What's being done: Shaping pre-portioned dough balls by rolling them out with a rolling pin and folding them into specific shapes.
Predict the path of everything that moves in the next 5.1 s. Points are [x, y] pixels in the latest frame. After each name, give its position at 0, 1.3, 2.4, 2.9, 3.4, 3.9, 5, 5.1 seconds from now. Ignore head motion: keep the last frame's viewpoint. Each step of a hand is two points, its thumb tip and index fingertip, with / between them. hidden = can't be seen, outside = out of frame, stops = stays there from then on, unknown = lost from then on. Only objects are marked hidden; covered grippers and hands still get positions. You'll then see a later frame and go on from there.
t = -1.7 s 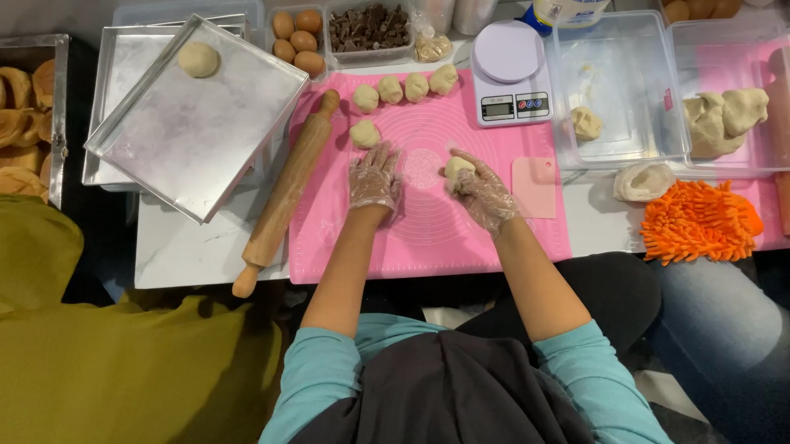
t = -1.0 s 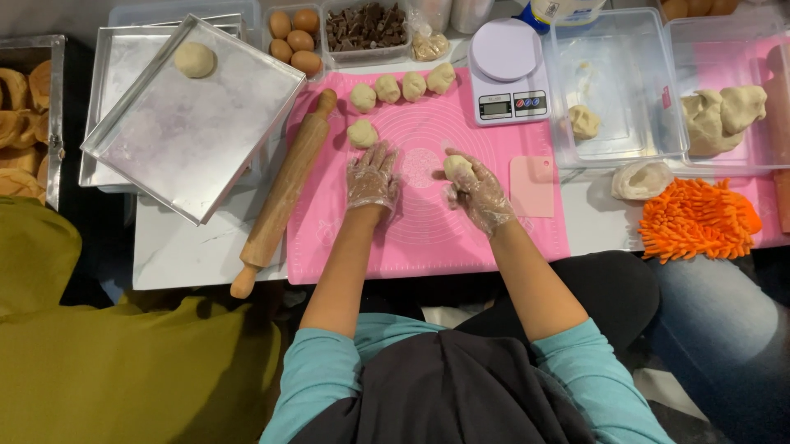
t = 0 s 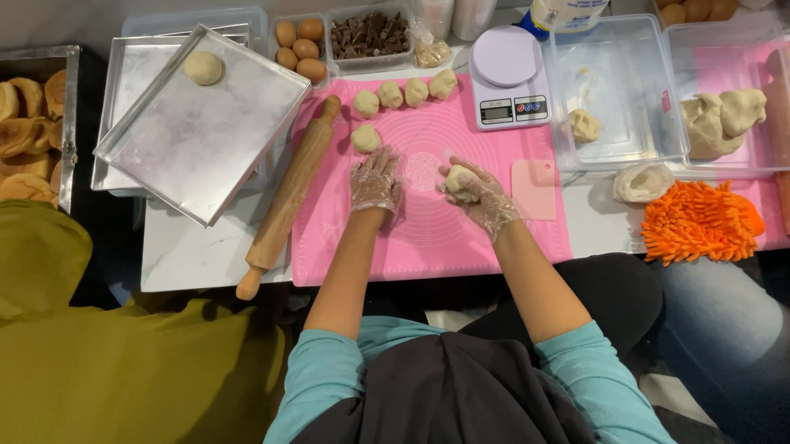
pale dough piece: [460, 180] [468, 181] [443, 189] [438, 188] [442, 188] [444, 179] [438, 187] [440, 185]
left hand: [399, 188]/[398, 160] [398, 188]/[398, 160] [446, 210]/[438, 176] [430, 184]/[419, 180] [426, 175]/[420, 186] [445, 191]/[432, 165] [433, 195]/[434, 179] [439, 200]/[438, 178]
right hand: [456, 177]/[453, 156] [461, 182]/[469, 157] [441, 200]/[443, 179] [447, 186]/[445, 178] [432, 195]/[440, 173] [447, 172]/[448, 162] [450, 175]/[445, 176] [426, 201]/[434, 174]

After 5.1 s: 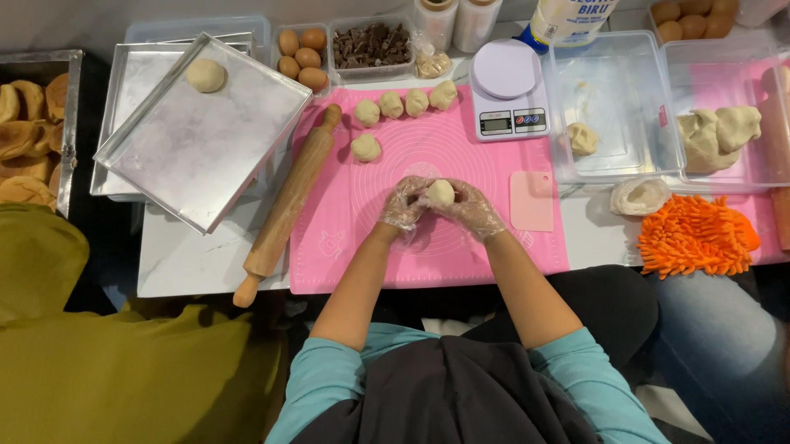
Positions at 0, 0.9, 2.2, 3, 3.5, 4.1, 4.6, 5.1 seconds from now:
left hand: [440, 208]/[439, 186] [435, 205]/[424, 188] [431, 215]/[432, 183] [455, 208]/[453, 185] [435, 186]/[436, 163] [380, 186]/[382, 172] [379, 185]/[383, 173] [436, 239]/[427, 186]
right hand: [427, 209]/[435, 182] [441, 195]/[441, 186] [472, 183]/[478, 154] [651, 203]/[673, 198] [654, 199]/[687, 187] [449, 185]/[456, 182] [434, 164]/[439, 153] [462, 217]/[477, 201]

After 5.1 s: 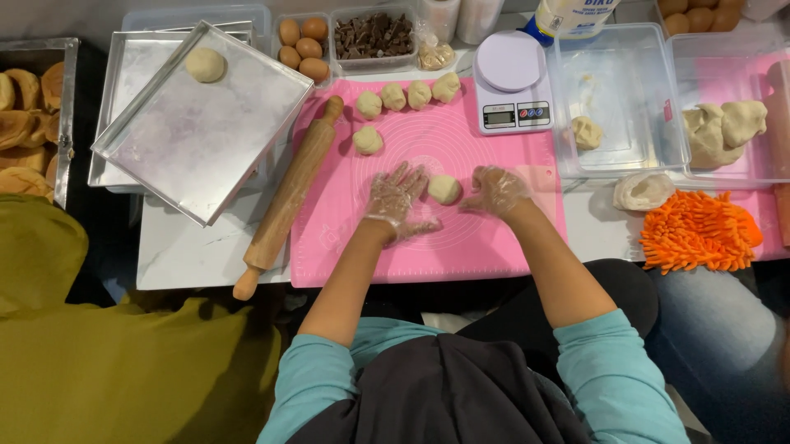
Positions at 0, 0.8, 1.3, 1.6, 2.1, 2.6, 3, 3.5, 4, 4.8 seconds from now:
pale dough piece: [443, 189] [440, 189] [445, 189] [447, 183] [447, 183] [447, 183] [447, 183] [447, 183] [447, 183] [460, 197]
wooden rolling pin: [290, 195] [287, 190] [320, 197] [390, 194] [413, 189] [412, 200] [409, 168] [412, 197] [416, 200] [430, 189]
left hand: [436, 234]/[427, 180] [309, 195]/[275, 173] [323, 209]/[302, 183] [395, 215]/[387, 178] [421, 214]/[412, 179] [431, 210]/[407, 184] [422, 141]/[403, 149] [422, 204]/[404, 181] [423, 224]/[415, 187] [430, 214]/[417, 181]
right hand: [463, 211]/[478, 196] [422, 215]/[422, 179] [444, 209]/[439, 174] [518, 133]/[533, 119] [462, 179]/[477, 183] [463, 190]/[473, 184] [468, 137]/[478, 146] [470, 185]/[478, 176] [468, 195]/[477, 172] [464, 185]/[469, 163]

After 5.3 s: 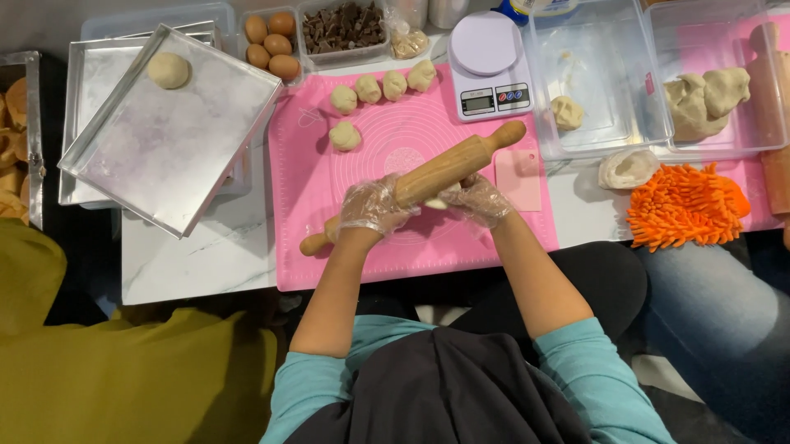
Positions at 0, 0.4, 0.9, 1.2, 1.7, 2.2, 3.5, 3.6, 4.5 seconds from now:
pale dough piece: [438, 201] [438, 212] [427, 171] [422, 178] [423, 181] stops
wooden rolling pin: [411, 187] [410, 194] [367, 165] [362, 169] [365, 176] [384, 168] [392, 180] [390, 179] [388, 193]
left hand: [413, 219]/[398, 181] [409, 228]/[400, 198] [372, 199]/[352, 167] [368, 200]/[351, 171] [367, 204]/[355, 167] [390, 191]/[384, 154] [409, 176]/[387, 163] [404, 167]/[388, 159] [404, 208]/[388, 174]
right hand: [442, 197]/[442, 173] [439, 209]/[435, 193] [417, 190]/[413, 175] [417, 221]/[420, 171] [418, 228]/[414, 172] [440, 143]/[449, 144] [455, 154]/[463, 150] [456, 147]/[463, 141] [447, 193]/[452, 167]

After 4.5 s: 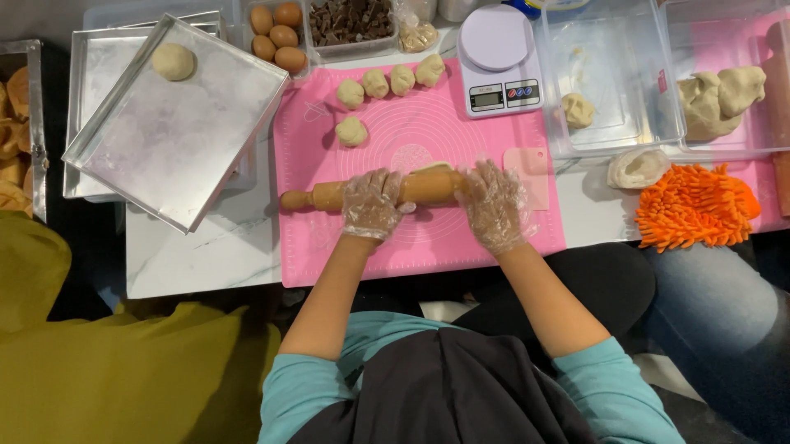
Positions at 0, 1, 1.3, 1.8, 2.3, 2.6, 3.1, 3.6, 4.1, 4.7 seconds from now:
wooden rolling pin: [395, 191] [395, 162] [395, 162] [390, 144] [361, 141] [373, 157] [403, 169] [406, 189] [400, 198] [363, 159]
left hand: [411, 206]/[395, 172] [398, 146]/[381, 146] [398, 160]/[392, 156] [385, 172]/[368, 139] [358, 176]/[335, 145] [374, 181]/[356, 148] [400, 194]/[392, 160] [410, 213]/[396, 173] [398, 206]/[385, 177] [362, 188]/[340, 163]
right hand: [455, 193]/[461, 166] [415, 178]/[432, 147] [410, 181]/[415, 182] [428, 175]/[445, 150] [439, 158]/[450, 135] [446, 189]/[449, 164] [448, 142]/[460, 136] [459, 189]/[467, 163] [477, 190]/[502, 166] [439, 180]/[449, 172]

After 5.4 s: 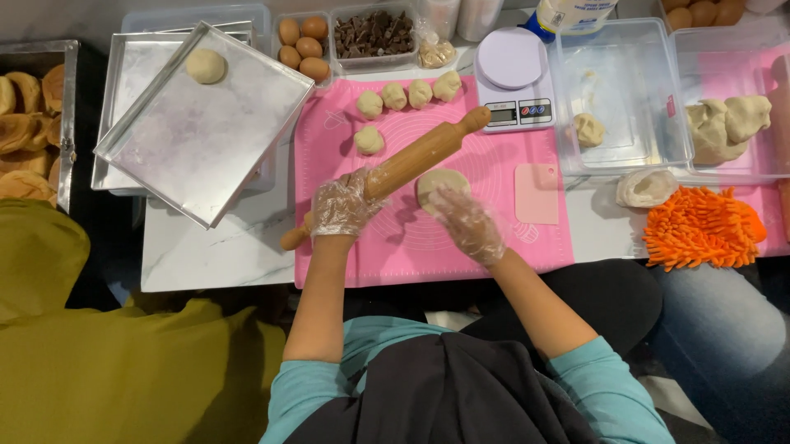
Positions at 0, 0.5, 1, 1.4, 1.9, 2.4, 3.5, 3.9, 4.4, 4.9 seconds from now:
pale dough piece: [441, 190] [445, 193] [445, 193] [445, 193] [445, 193] [445, 194] [435, 188] [438, 191] [438, 190] [470, 181]
wooden rolling pin: [388, 176] [411, 181] [413, 201] [419, 215] [415, 180] [414, 170] [371, 180] [376, 180] [374, 177] [366, 176]
left hand: [383, 196]/[364, 171] [405, 204]/[399, 169] [414, 223]/[402, 186] [421, 240]/[407, 203] [410, 179]/[399, 167] [408, 159]/[399, 160] [368, 200]/[357, 170] [372, 203]/[360, 170] [371, 198]/[358, 164] [365, 196]/[351, 164]
right hand: [432, 216]/[426, 201] [466, 154]/[468, 148] [474, 203]/[480, 179] [476, 229]/[485, 204] [468, 159]/[473, 153] [437, 210]/[445, 216] [424, 211]/[429, 176] [444, 186]/[449, 158] [443, 182]/[449, 177] [475, 167]/[476, 158]

